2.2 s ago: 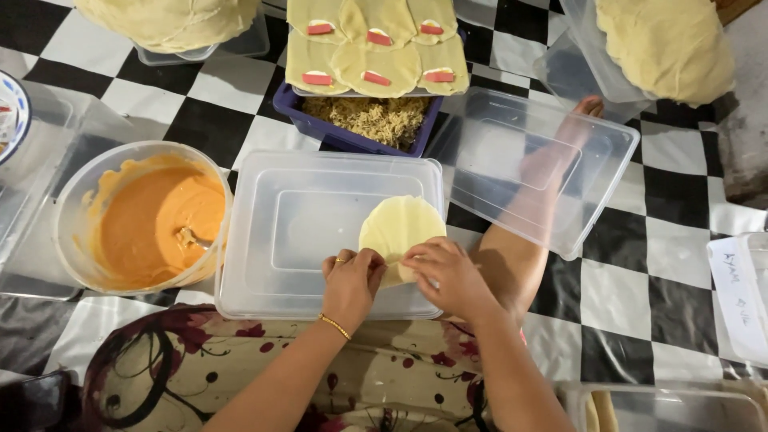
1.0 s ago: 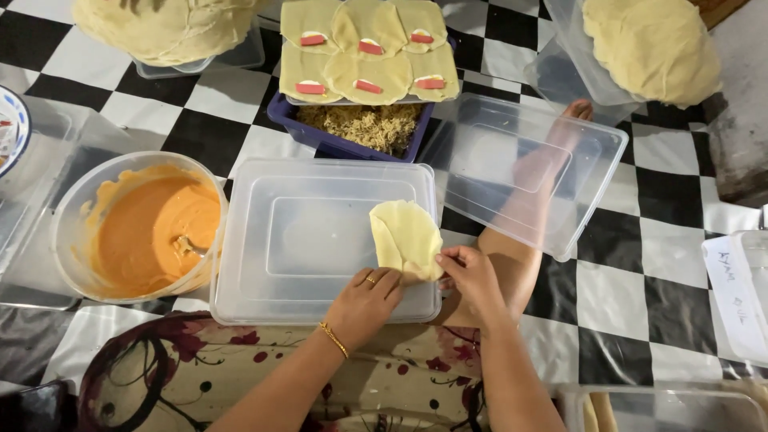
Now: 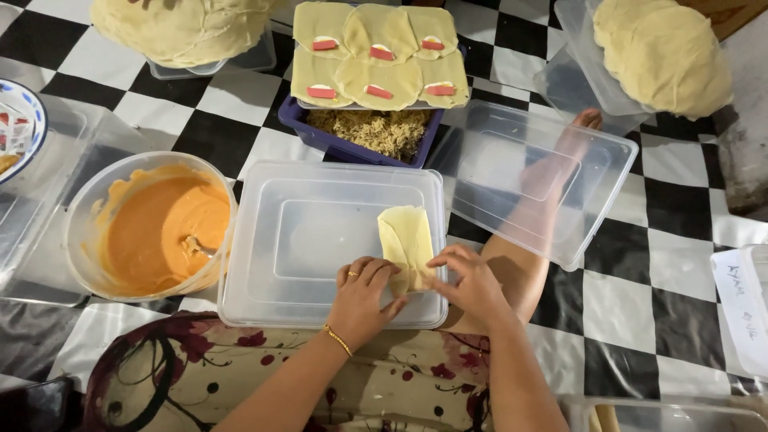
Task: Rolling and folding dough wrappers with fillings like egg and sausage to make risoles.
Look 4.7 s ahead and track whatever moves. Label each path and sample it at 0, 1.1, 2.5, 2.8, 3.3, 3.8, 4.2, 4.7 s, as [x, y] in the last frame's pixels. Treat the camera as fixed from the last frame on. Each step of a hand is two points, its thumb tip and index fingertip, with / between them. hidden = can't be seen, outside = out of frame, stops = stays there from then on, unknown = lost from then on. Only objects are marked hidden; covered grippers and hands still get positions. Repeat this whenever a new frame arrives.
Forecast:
yellow dough wrapper rolled into a risole: [406, 248] [407, 239] [415, 197] [414, 243] [429, 269] [583, 357] [622, 421] [613, 405]
left hand: [402, 301]/[397, 272] [403, 275]/[396, 258] [398, 216]/[402, 191] [381, 215]/[424, 214] [373, 238]/[446, 253] [385, 296]/[403, 277] [295, 244]/[306, 234] [258, 239]/[262, 232]
right hand: [428, 281]/[429, 268] [422, 268]/[425, 258] [424, 205]/[421, 182] [417, 228]/[417, 204] [418, 302]/[442, 238] [586, 370]/[584, 344] [621, 427]/[622, 420] [630, 406]/[643, 395]

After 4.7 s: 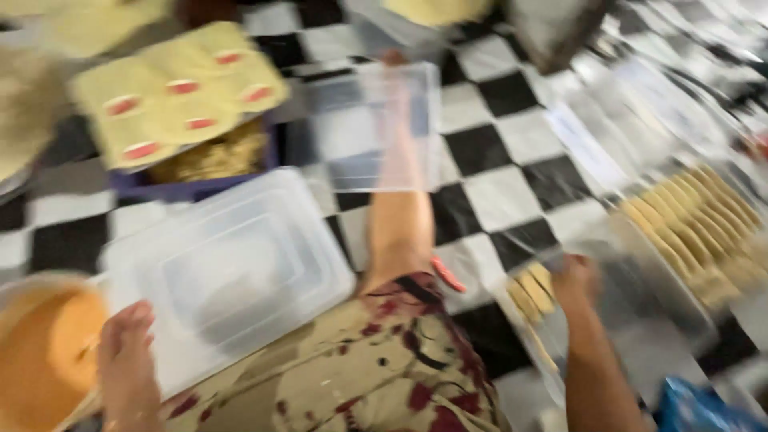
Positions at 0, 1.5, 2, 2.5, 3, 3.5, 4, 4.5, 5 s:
translucent white plastic lid: [228, 276] [400, 135] [377, 138] [365, 125] stops
plastic tray of six wrappers with sausage and egg: [180, 96] [180, 96] [180, 96] [211, 88] [187, 85] [226, 236] [222, 286] [184, 276] [184, 276]
metal spoon: [102, 350] [102, 350] [102, 350] [102, 350] [102, 350] [102, 350] [102, 350] [88, 355] [78, 356]
left hand: [140, 317]/[145, 309] [125, 307]/[121, 297] [124, 307]/[128, 297] [133, 310]/[139, 298] [124, 307]/[130, 296] [97, 311]/[139, 290] [186, 312]/[160, 320] [205, 320]/[159, 325] [202, 335]/[183, 340]
right hand: [553, 273]/[558, 259] [485, 157]/[484, 150] [424, 122]/[440, 100] [281, 104]/[276, 107] [266, 100]/[263, 104] [358, 234]/[346, 232] [359, 311]/[356, 326] [86, 348]/[99, 337] [87, 343]/[98, 341]

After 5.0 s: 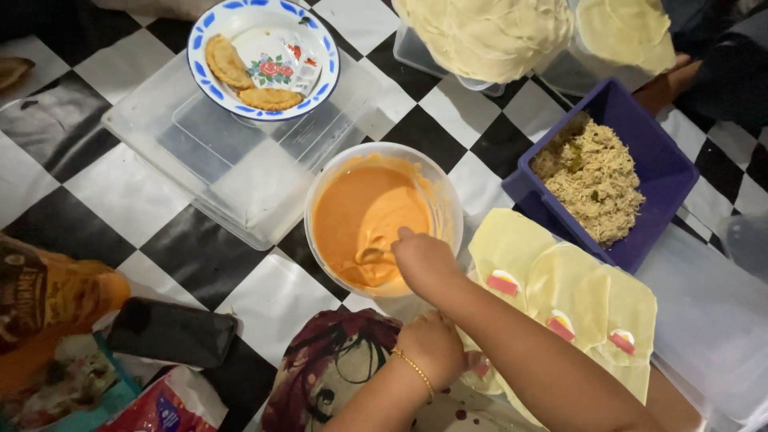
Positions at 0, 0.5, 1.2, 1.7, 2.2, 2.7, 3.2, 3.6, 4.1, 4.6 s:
metal spoon: [384, 250] [370, 279] [535, 292] [485, 251] [368, 269] [389, 278] [598, 349] [570, 286] [370, 263] [376, 277]
left hand: [482, 355]/[445, 322] [475, 359]/[437, 333] [471, 358]/[428, 312] [474, 358]/[432, 311] [465, 359]/[446, 334] [485, 367]/[438, 327] [479, 365]/[430, 319] [476, 368]/[432, 318] [470, 361]/[455, 330] [482, 367]/[435, 327]
right hand: [405, 255]/[405, 257] [403, 287]/[398, 285] [558, 322]/[555, 312] [517, 279]/[509, 267] [394, 270]/[395, 273] [432, 294]/[427, 293] [636, 388]/[633, 375] [596, 322]/[591, 310] [395, 266]/[396, 269] [416, 290]/[414, 288]

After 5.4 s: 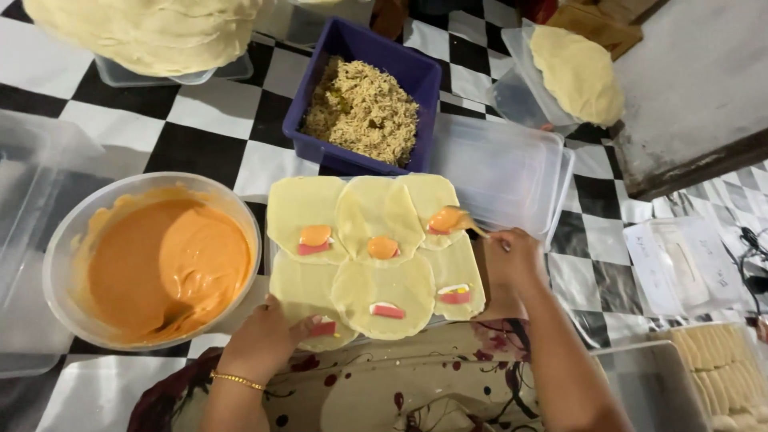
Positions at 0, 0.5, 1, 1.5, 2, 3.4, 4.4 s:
metal spoon: [470, 224] [476, 217] [470, 223] [367, 178] [179, 201] [299, 261] [427, 268]
left hand: [316, 317]/[265, 302] [320, 318]/[272, 309] [323, 318]/[269, 308] [316, 321]/[283, 306] [321, 309]/[262, 290] [285, 306]/[256, 300] [279, 303]/[250, 304]
right hand: [494, 243]/[491, 238] [495, 238]/[491, 232] [492, 249]/[490, 243] [400, 205]/[394, 198] [213, 210]/[217, 213] [340, 266]/[333, 265] [458, 285]/[451, 277]

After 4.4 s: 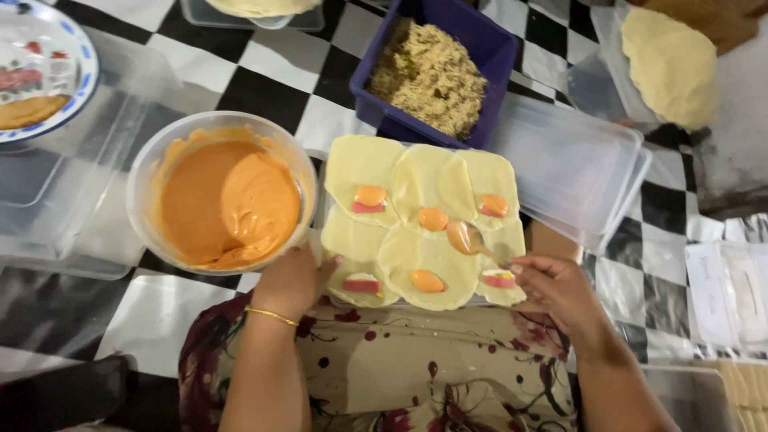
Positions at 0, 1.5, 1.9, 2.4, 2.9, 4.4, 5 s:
metal spoon: [484, 250] [221, 239] [368, 222] [530, 298] [547, 228] [219, 236] [379, 244]
left hand: [335, 258]/[306, 254] [344, 268]/[320, 286] [343, 267]/[319, 280] [333, 266]/[310, 284] [334, 266]/[313, 283] [342, 268]/[318, 282] [316, 264]/[304, 280]
right hand: [515, 271]/[508, 263] [260, 235]/[260, 236] [405, 232]/[399, 232] [553, 316]/[547, 307] [576, 256]/[570, 249] [251, 233]/[250, 232] [409, 258]/[405, 253]

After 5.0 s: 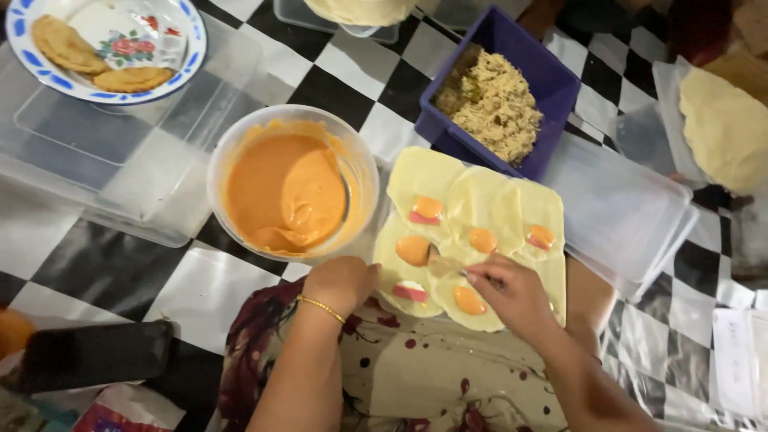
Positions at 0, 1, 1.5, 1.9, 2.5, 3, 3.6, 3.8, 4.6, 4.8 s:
metal spoon: [438, 260] [455, 285] [472, 220] [474, 222] [539, 226] [583, 256] [589, 244] [596, 241] [340, 190] [331, 189]
left hand: [372, 269]/[355, 283] [376, 268]/[354, 288] [378, 268]/[358, 282] [376, 271]/[361, 279] [376, 268]/[357, 281] [370, 267]/[349, 284] [373, 269]/[352, 287] [377, 268]/[355, 286] [368, 263]/[349, 277] [363, 257]/[344, 269]
right hand: [467, 279]/[462, 273] [486, 310]/[478, 298] [493, 246]/[489, 238] [493, 242]/[488, 235] [552, 256]/[548, 249] [598, 286]/[599, 279] [599, 274]/[597, 270] [597, 275]/[597, 270] [365, 196]/[362, 194] [360, 194]/[363, 189]

